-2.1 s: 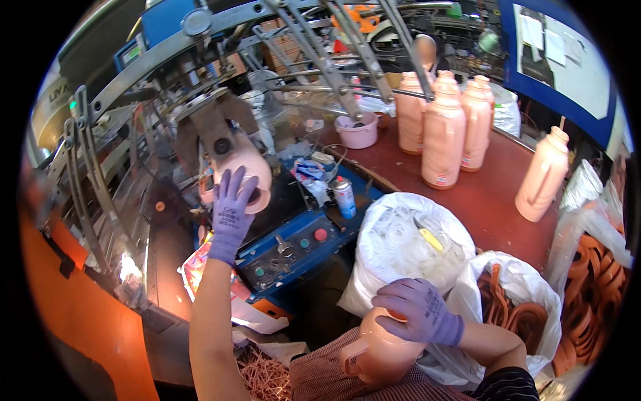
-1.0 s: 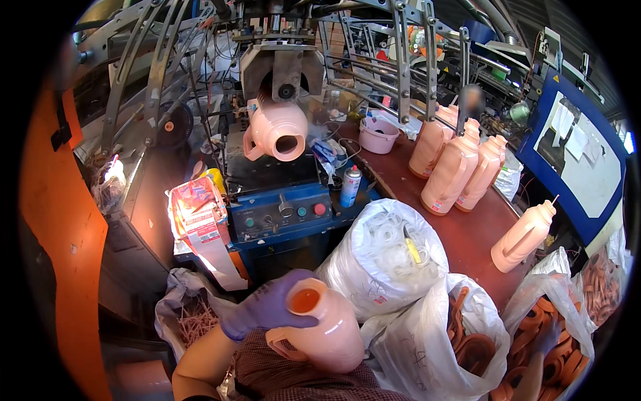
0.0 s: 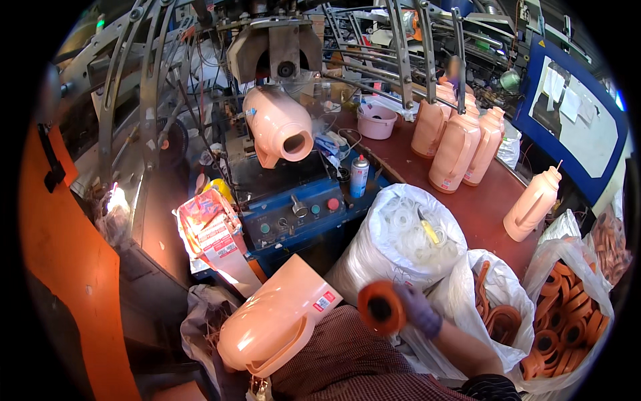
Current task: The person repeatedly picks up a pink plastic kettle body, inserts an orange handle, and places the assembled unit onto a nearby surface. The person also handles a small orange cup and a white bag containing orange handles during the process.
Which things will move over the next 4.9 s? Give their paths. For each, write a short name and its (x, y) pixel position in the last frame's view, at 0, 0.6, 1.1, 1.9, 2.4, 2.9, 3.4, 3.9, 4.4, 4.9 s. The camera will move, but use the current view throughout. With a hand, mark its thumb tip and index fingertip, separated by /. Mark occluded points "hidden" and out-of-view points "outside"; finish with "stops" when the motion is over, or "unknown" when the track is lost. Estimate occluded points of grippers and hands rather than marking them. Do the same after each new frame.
pink plastic kettle body: (278, 316) (298, 315) (306, 334) (318, 332) (316, 337) (303, 347) (308, 344) (322, 339) (334, 344) (291, 314)
orange round kettle base: (382, 308) (361, 271) (376, 335) (379, 341) hidden hidden hidden hidden hidden hidden
orange U-shaped handle: hidden hidden hidden (466, 323) (498, 213) (268, 241) (273, 239) (294, 255) (301, 261) (228, 245)
left hand: (248, 359)/(228, 338) (224, 350)/(238, 332) (208, 344)/(197, 313) (259, 312)/(244, 285) (294, 350)/(258, 301) (295, 368)/(252, 322) (306, 373)/(251, 318) (269, 326)/(239, 291) (301, 312)/(311, 308) (219, 302)/(246, 302)
right hand: (390, 295)/(386, 288) (374, 302)/(372, 264) (370, 295)/(363, 292) (478, 319)/(467, 327) (483, 248)/(479, 243) (311, 301)/(305, 306) (316, 310)/(307, 312) (349, 297)/(338, 290) (363, 302)/(355, 299) (356, 342)/(345, 320)

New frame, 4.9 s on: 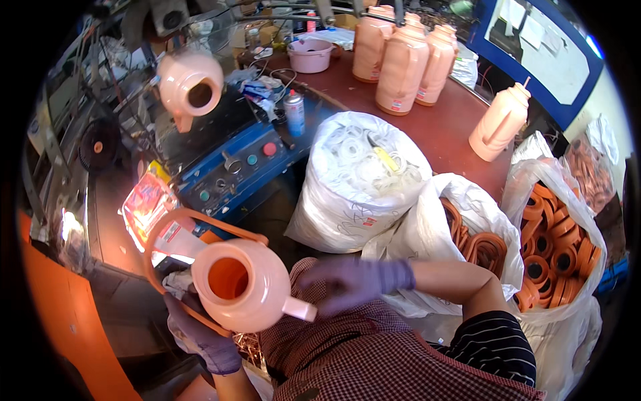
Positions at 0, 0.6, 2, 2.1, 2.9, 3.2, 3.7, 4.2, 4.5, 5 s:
pink plastic kettle body: (243, 285) (425, 81) (436, 69) stops
pink plastic kettle body: hidden hidden outside outside (214, 397) (195, 356) (192, 345) (195, 337) (198, 334) (236, 333)
orange U-shaped handle: (160, 229) (412, 127) hidden hidden hidden hidden hidden hidden hidden hidden
small red and white sticker: hidden hidden hidden hidden hidden (197, 256) (292, 266) (307, 257) (295, 255) (277, 289)
thin pink plastic sprue: hidden hidden hidden hidden hidden hidden hidden outside outside (228, 394)
left hand: (169, 292)/(194, 284) (258, 272)/(260, 270) outside outside outside (200, 369)/(201, 365) (215, 333)/(221, 325) (191, 333)/(198, 331) (202, 323)/(187, 311) (265, 335)/(243, 323)
right hand: (318, 304)/(302, 279) (428, 118)/(427, 123) (376, 126)/(375, 125) (364, 125)/(363, 123) (175, 222)/(174, 213) (205, 251)/(201, 247) (296, 256)/(294, 254) (308, 249)/(308, 246) (301, 251)/(301, 247) (282, 284)/(284, 281)

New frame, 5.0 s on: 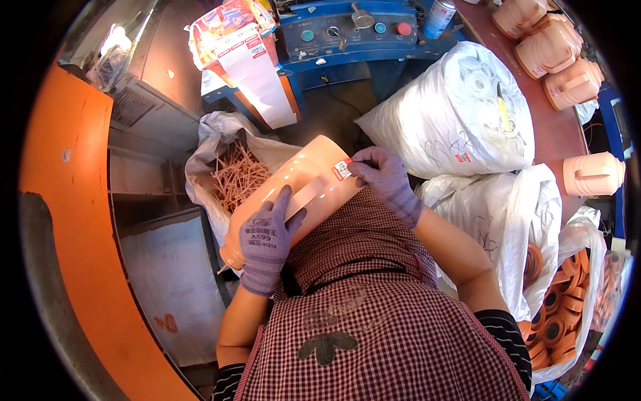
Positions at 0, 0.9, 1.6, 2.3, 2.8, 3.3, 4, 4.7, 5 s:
pink plastic kettle body: (292, 200) (295, 194) (249, 184) (285, 246) (178, 177) (336, 169) (320, 174) (333, 184) (333, 172)
translucent white gasket ring: hidden hidden hidden hidden hidden hidden (329, 187) (363, 195) hidden
thin pink plastic sprue: (223, 270) (219, 257) (113, 155) (264, 259) hidden hidden hidden hidden hidden
left hand: (302, 215)/(283, 190) (304, 219)/(289, 194) (134, 188)/(153, 131) (288, 316)/(290, 178) (149, 215)/(73, 193) (356, 187)/(308, 117) (366, 203)/(316, 139) (391, 213)/(357, 153) (370, 196)/(329, 138)
right hand: (353, 166)/(355, 165) (353, 173)/(352, 163) (369, 214)/(358, 193) (284, 274)/(269, 257) (468, 74)/(471, 69) (442, 75)/(435, 66) (353, 213)/(331, 202) (381, 214)/(365, 209) (363, 196)/(336, 187)

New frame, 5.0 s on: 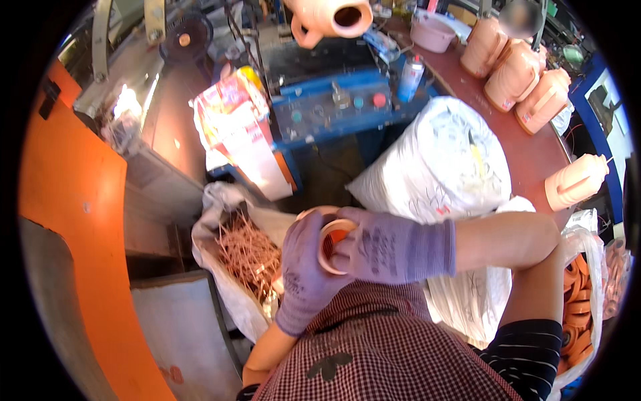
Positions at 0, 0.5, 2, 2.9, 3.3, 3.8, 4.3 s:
pink plastic kettle body: (329, 16) outside (427, 245) (427, 235) (424, 230) (429, 230) (432, 230)
pink plastic kettle body: (325, 241) (283, 245) (265, 7) (326, 1) stops
left hand: (357, 258)/(320, 216) (272, 263)/(208, 212) (276, 1)/(85, 36) (347, 37)/(359, 6) (313, 146)/(301, 118) (319, 119)/(304, 91) (345, 36)/(349, 6)
right hand: (350, 259)/(328, 253) (335, 28)/(320, 14) (448, 246)/(443, 225) (450, 218)/(447, 195) (448, 210)/(446, 186) (446, 207)/(447, 183) (454, 204)/(457, 184)

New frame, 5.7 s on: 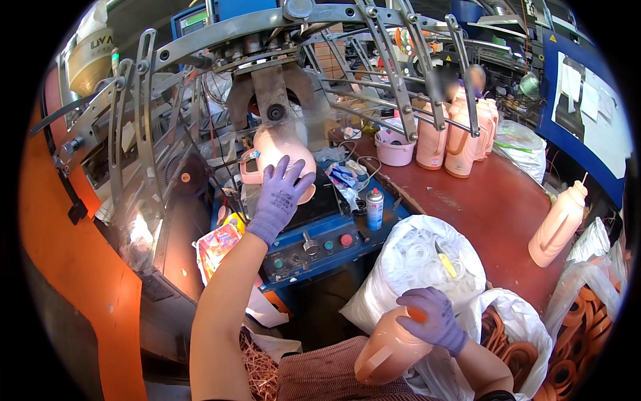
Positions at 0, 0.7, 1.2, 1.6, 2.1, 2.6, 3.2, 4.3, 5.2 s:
pink plastic kettle body: (394, 346) (393, 344) (391, 344) (416, 324) (438, 245) stops
pink plastic kettle body: (283, 160) (284, 156) (284, 158) (282, 160) (286, 164) (279, 178) (284, 172) (281, 174) (282, 167)
left hand: (295, 193)/(311, 176) (302, 199)/(315, 174) (301, 199)/(315, 173) (298, 198)/(312, 172) (301, 202)/(312, 181) (293, 215)/(296, 200) (297, 220)/(300, 202) (299, 218)/(302, 192) (297, 210)/(306, 191)
right hand: (400, 320)/(403, 304) (402, 316)/(403, 300) (400, 316)/(401, 299) (446, 270)/(445, 260) (467, 204)/(471, 203) (388, 114)/(384, 110) (390, 135)/(388, 129) (392, 164)/(389, 160) (451, 190)/(446, 187)

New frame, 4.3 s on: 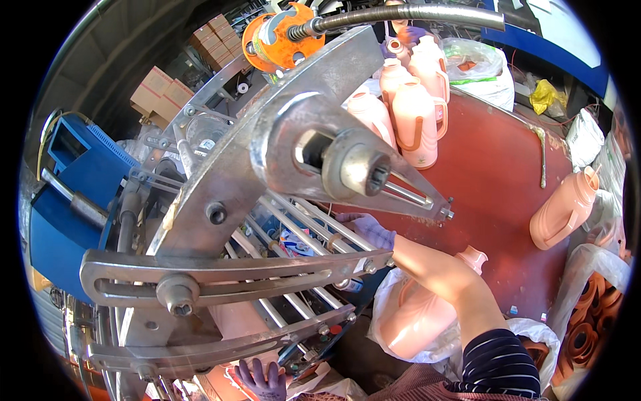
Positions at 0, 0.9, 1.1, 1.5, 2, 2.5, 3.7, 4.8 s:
pink plastic kettle body: (426, 309) (426, 309) (426, 309) (426, 309) (426, 309) (433, 262) outside outside
pink plastic kettle body: (243, 336) (239, 328) (237, 325) (236, 314) (234, 318) (235, 319) (243, 320) (243, 320)
left hand: (285, 371)/(272, 360) (279, 365)/(275, 358) (272, 357)/(270, 351) (270, 343)/(268, 336) (272, 350)/(270, 343) (274, 353)/(272, 345) outside/(320, 397) outside
right hand: (340, 228)/(335, 220) (423, 240)/(416, 235) (420, 278)/(411, 270) (426, 384)/(419, 381) (445, 316)/(441, 309) (468, 215)/(475, 207) (581, 292)/(593, 288) outside

